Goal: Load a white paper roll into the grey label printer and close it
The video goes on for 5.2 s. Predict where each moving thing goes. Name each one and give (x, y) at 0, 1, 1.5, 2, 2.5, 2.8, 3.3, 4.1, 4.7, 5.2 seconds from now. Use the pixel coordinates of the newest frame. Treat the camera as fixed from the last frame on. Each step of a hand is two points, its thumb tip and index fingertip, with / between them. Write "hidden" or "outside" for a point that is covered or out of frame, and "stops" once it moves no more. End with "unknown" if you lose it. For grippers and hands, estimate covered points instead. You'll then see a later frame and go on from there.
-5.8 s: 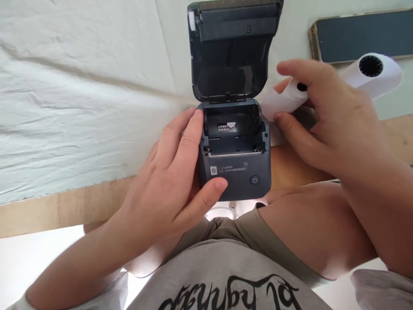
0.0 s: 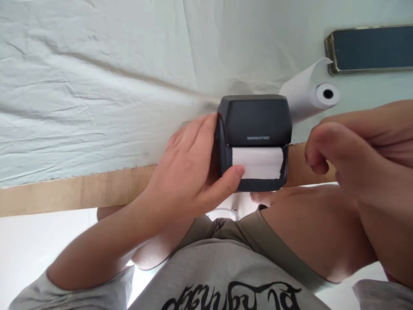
left hand: (242, 166)/(231, 118) (238, 187)/(244, 133) (243, 193)/(226, 124) (244, 185)/(226, 128) (242, 182)/(226, 129) (213, 164)/(210, 132) (161, 126)/(142, 188) unknown
right hand: (301, 127)/(318, 168) (244, 135)/(302, 167) (286, 134)/(295, 161) (283, 137)/(287, 161) (269, 141)/(276, 150) (282, 163)/(287, 160) (294, 160)/(286, 158) (301, 160)/(289, 158) (268, 143)/(299, 159) (294, 109)/(324, 130)

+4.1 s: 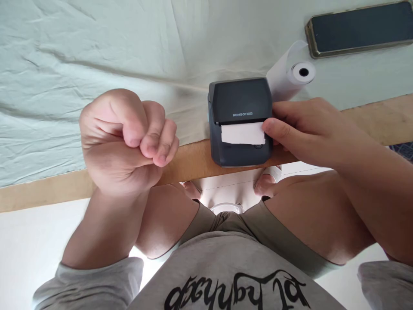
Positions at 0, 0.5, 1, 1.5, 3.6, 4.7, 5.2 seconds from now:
thick white paper roll with narrow core: (290, 76) (290, 76) (290, 76) (290, 76) (290, 76) (282, 90) (285, 89)
left hand: (173, 140)/(112, 141) (165, 136)/(112, 167) unknown
right hand: (267, 119)/(278, 138) (249, 118)/(286, 136) (267, 83)/(297, 101) (247, 86)/(261, 89) (285, 104)/(295, 56) (280, 110)/(266, 79) (275, 107)/(272, 63)

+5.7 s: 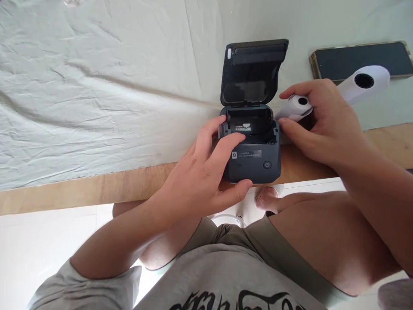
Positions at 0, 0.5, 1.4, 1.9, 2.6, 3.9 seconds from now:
thick white paper roll with narrow core: (292, 108) (279, 118) (251, 138) stops
left hand: (242, 177)/(241, 138) (246, 180)/(238, 117) (237, 159)/(220, 129) (236, 153)/(230, 133) (243, 151)/(231, 130) (244, 183)/(225, 131)

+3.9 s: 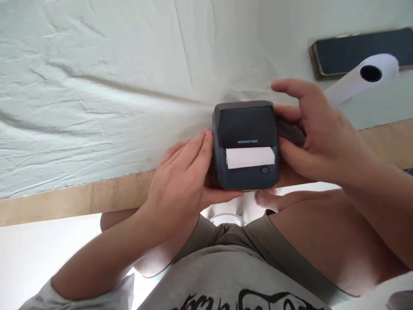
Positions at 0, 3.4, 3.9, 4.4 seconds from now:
thin white paper roll with wide black core: (357, 82) hidden hidden (258, 111)
left hand: (241, 187)/(219, 133) (234, 174)/(226, 121) (238, 176)/(232, 124) (228, 180)/(226, 125)

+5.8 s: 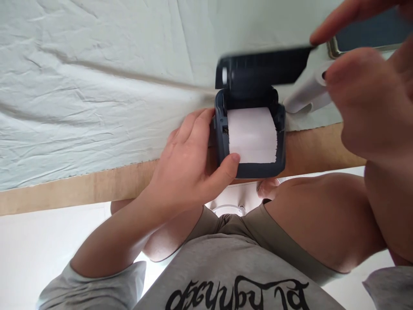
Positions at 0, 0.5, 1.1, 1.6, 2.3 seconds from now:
left hand: (236, 158)/(225, 112) (244, 158)/(240, 114) (256, 152)/(243, 124) (252, 182)/(225, 119) (238, 181)/(228, 116)
right hand: (329, 56)/outside (282, 112)/(325, 142) (253, 124)/(313, 144) (252, 114)/(285, 142) (249, 115)/(281, 144)

